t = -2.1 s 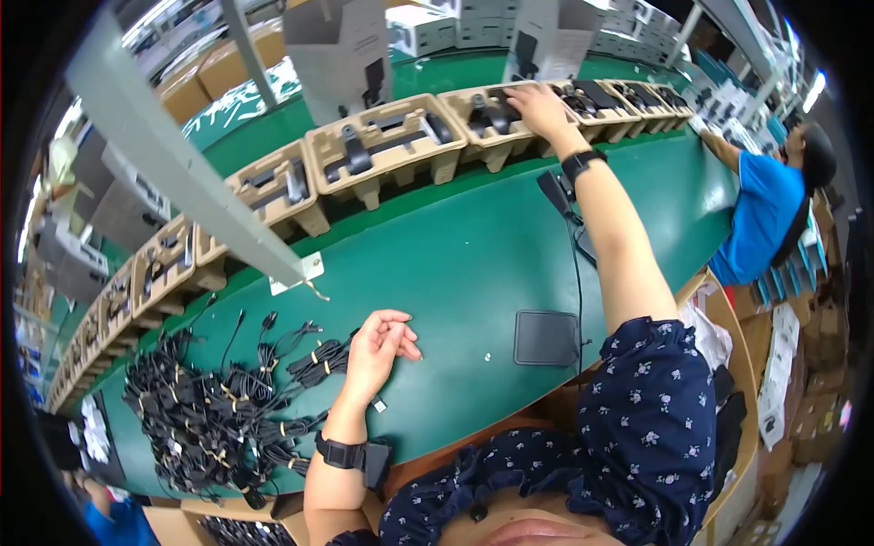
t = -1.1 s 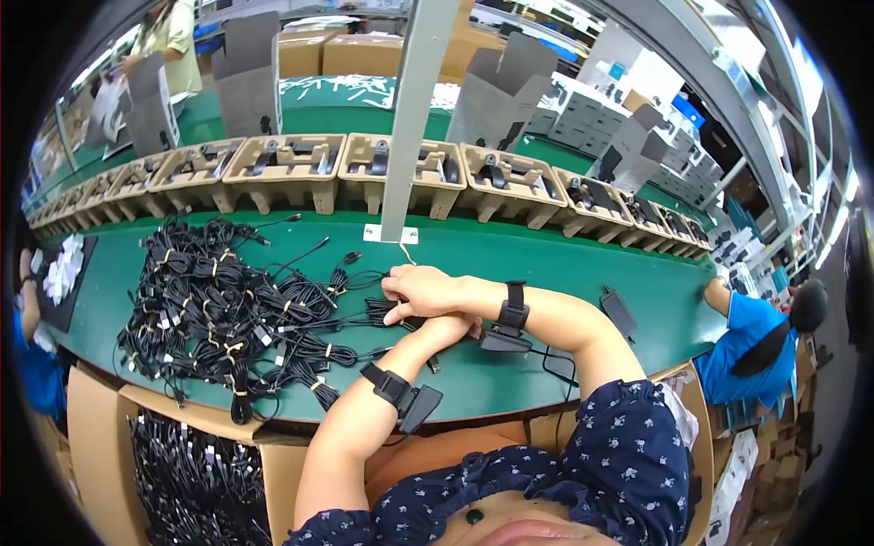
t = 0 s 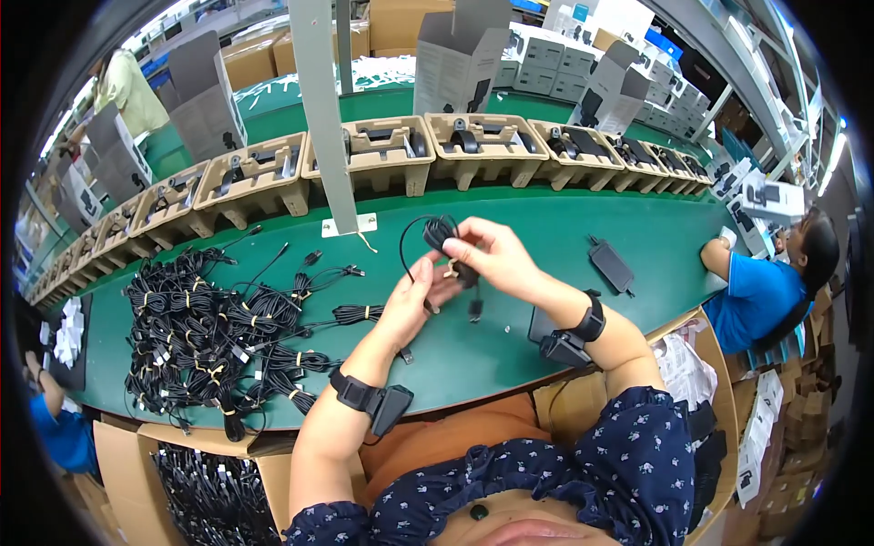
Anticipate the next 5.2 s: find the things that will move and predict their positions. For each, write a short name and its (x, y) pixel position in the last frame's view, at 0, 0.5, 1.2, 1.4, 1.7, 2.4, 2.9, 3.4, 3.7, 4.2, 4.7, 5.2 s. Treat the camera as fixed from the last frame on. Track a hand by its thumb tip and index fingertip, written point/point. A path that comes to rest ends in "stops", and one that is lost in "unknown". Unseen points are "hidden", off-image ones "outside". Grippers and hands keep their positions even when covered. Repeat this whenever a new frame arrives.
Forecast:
coiled black USB cable: (452, 250) (441, 328) (578, 132) (572, 137) (571, 138) (569, 141) (568, 143) (568, 143) (568, 143) (568, 143) hidden hidden
coiled black USB cable: (361, 314) (361, 314) (361, 314) (361, 314) (361, 314) (361, 314) (361, 314) (361, 314) (361, 314) (361, 314) (361, 314) (341, 244)
black square plastic plate: (544, 326) (544, 326) (544, 326) (544, 326) (544, 326) (544, 326) (544, 326) (518, 300) (544, 130) (512, 130) (519, 135) (519, 135)
left hand: (427, 259)/(447, 248) (460, 306)/(462, 322) (420, 286)/(430, 289) (418, 290)/(427, 291) (419, 294)/(428, 293) unknown
right hand: (448, 253)/(451, 253) (461, 326)/(427, 295) (582, 118)/(585, 118) (569, 121)/(575, 123) (551, 122)/(559, 125) (556, 140)/(561, 134) (563, 221)/(568, 202) (515, 302)/(518, 276) (546, 132)/(555, 130) (524, 130)/(536, 121) (333, 295)/(332, 279) (361, 257)/(363, 240)

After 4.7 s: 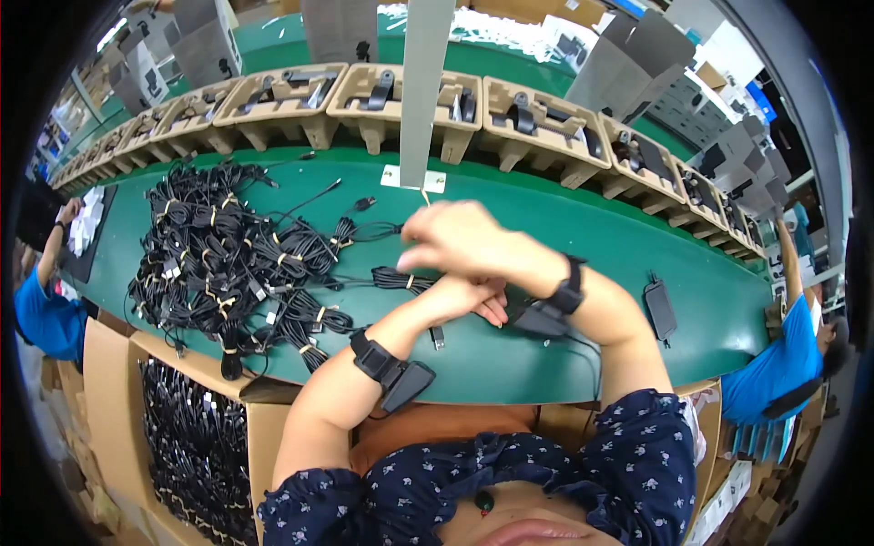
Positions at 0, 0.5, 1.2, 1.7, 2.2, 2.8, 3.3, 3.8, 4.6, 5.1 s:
coiled black USB cable: (404, 280) (466, 208) (488, 290) (598, 206) (637, 155) (633, 156) (630, 158) (630, 158) hidden hidden
black square plastic plate: (660, 310) (660, 310) (660, 310) (660, 310) (660, 310) (660, 310) (660, 310) (612, 280) (575, 126) (597, 137)
left hand: (501, 288)/(507, 289) (518, 289)/(522, 280) (492, 258)/(511, 277) (485, 261)/(493, 270) (481, 270)/(488, 277) (480, 275)/(488, 279) (474, 263)/(482, 266) (481, 262)/(483, 265) (468, 266)/(474, 267) (483, 260)/(485, 263)
right hand: (418, 260)/(421, 241) (466, 229)/(472, 211) (498, 269)/(499, 225) (601, 213)/(602, 193) (642, 142)/(644, 144) (624, 144)/(631, 141) (649, 210)/(664, 195) (609, 291)/(632, 270) (584, 129)/(594, 125) (397, 188)/(387, 182)

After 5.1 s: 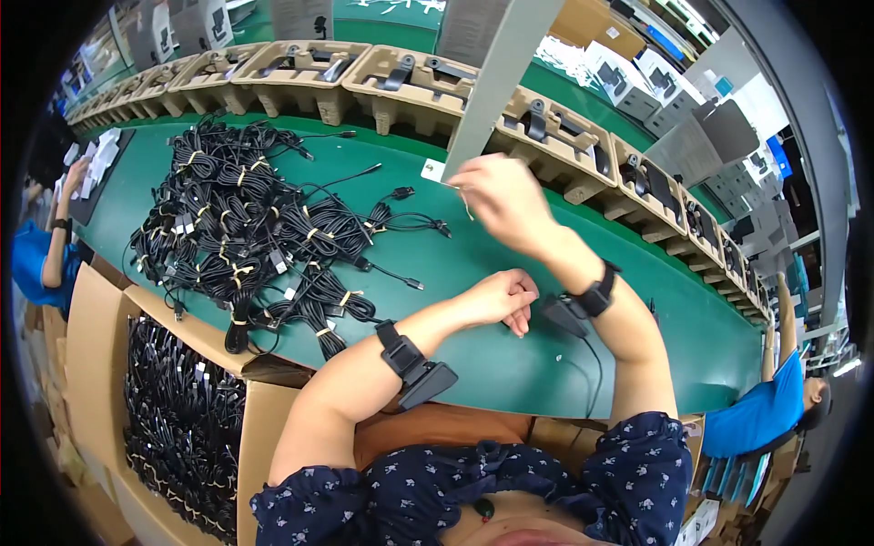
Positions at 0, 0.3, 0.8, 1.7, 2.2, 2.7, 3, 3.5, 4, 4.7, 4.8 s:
coiled black USB cable: (377, 218) (379, 222) (472, 232) (547, 254) (507, 287) (641, 193) (697, 198) (670, 181) (648, 168) (655, 182) (656, 185)
left hand: (536, 295)/(536, 298) (538, 325)/(543, 313) (536, 310)/(541, 304) (524, 255)/(538, 265) (519, 256)/(512, 286) (512, 263)/(514, 267) (506, 267)/(510, 265) (498, 262)/(501, 258) (496, 265)/(500, 260) (493, 250)/(498, 242) (475, 233)/(479, 221)
right hand: (468, 194)/(459, 184) (400, 257)/(367, 218) (468, 244)/(455, 229) (551, 239)/(542, 216) (514, 282)/(509, 250) (644, 212)/(643, 195) (693, 189)/(692, 197) (646, 158)/(653, 171) (645, 168)/(652, 171) (649, 186)/(656, 180) (635, 188)/(646, 174)

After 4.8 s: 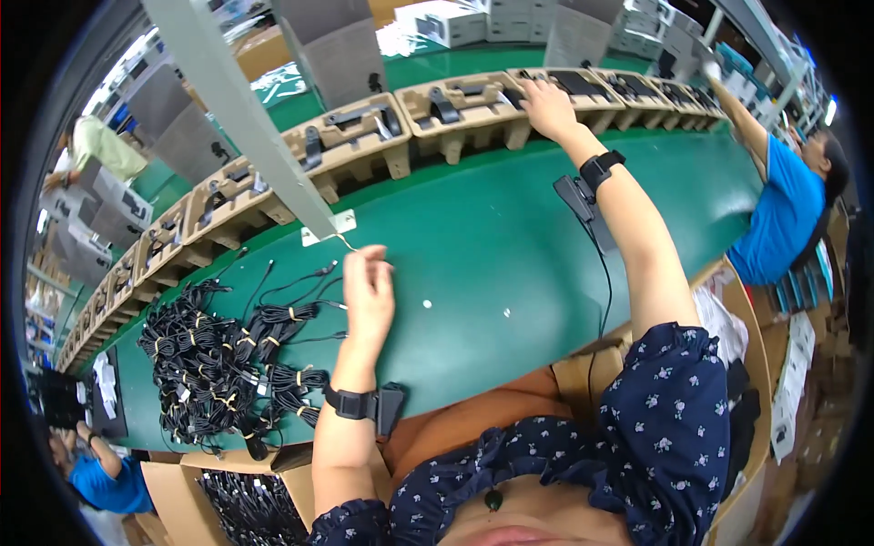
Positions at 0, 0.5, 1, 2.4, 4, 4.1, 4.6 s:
coiled black USB cable: (289, 314) (308, 304) (328, 294) (411, 278) (378, 264) (375, 269) (365, 280)
black square plastic plate: (601, 229) (600, 224) (498, 257) (504, 75) (510, 92) stops
left hand: (385, 264)/(382, 250) (311, 288)/(299, 258) (371, 276)/(378, 260) (400, 294)/(391, 276) (382, 259)/(407, 256) (383, 260)/(406, 261) (361, 259)/(364, 258)
right hand: (525, 104)/(525, 82) (595, 236)/(612, 205) (511, 283)/(481, 229) (519, 56)/(512, 45) (384, 240)/(381, 213) (385, 237)/(381, 208) (384, 273)/(365, 251)

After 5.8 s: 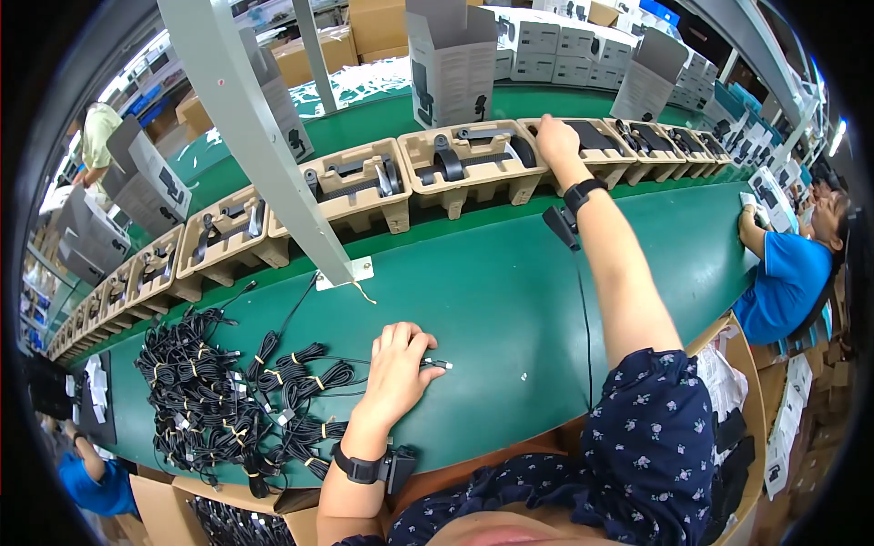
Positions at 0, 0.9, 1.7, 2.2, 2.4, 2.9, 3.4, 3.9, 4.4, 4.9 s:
coiled black USB cable: hidden (542, 134) (604, 168) hidden hidden hidden hidden hidden hidden hidden
coiled black USB cable: (421, 363) (417, 363) (406, 336) (393, 331) (388, 326) hidden hidden hidden hidden hidden
stack of black plastic plates: hidden hidden hidden hidden hidden (676, 497) (676, 497) (660, 490) (671, 465) (668, 317)
left hand: (438, 373)/(433, 347) (432, 373)/(425, 348) (404, 336)/(401, 329) (398, 327)/(391, 324) (393, 322)/(387, 319) (388, 319)/(386, 297) (390, 313)/(384, 308) (361, 309)/(353, 307) (352, 314)/(346, 316) (384, 323)/(379, 326)
right hand: (541, 124)/(548, 125) (547, 136)/(555, 134) (623, 239)/(639, 193) (672, 263)/(669, 255) (557, 192)/(552, 186) (302, 353)/(309, 337) (682, 477)/(713, 447) (648, 508)/(676, 474) (660, 486)/(686, 450) (676, 304)/(688, 270)

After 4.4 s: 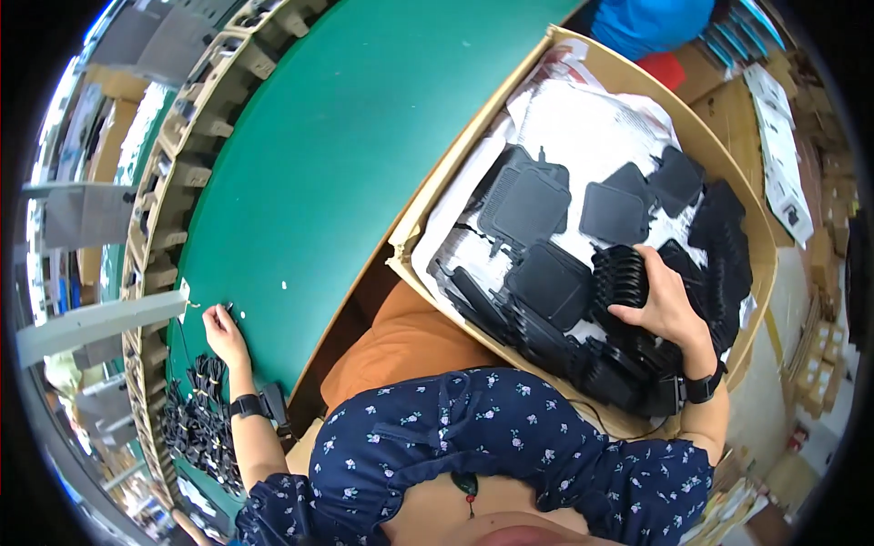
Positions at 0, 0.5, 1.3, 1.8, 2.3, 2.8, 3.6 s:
stack of black plastic plates: (621, 280) (424, 101) (254, 221) (244, 232) stops
black square plastic plate: hidden hidden (239, 228) (230, 242) (231, 14) (272, 9) hidden
left hand: (220, 305)/(221, 308) (241, 293)/(242, 297) (275, 285)/(237, 255) (262, 285)/(229, 257) (261, 282)/(235, 261) (258, 274)/(241, 260) (260, 262)/(243, 249)
right hand: (622, 310)/(638, 250) (433, 76)/(447, 23) (272, 175)/(290, 128) (277, 224)/(245, 211) outside outside (228, 361)/(215, 353)

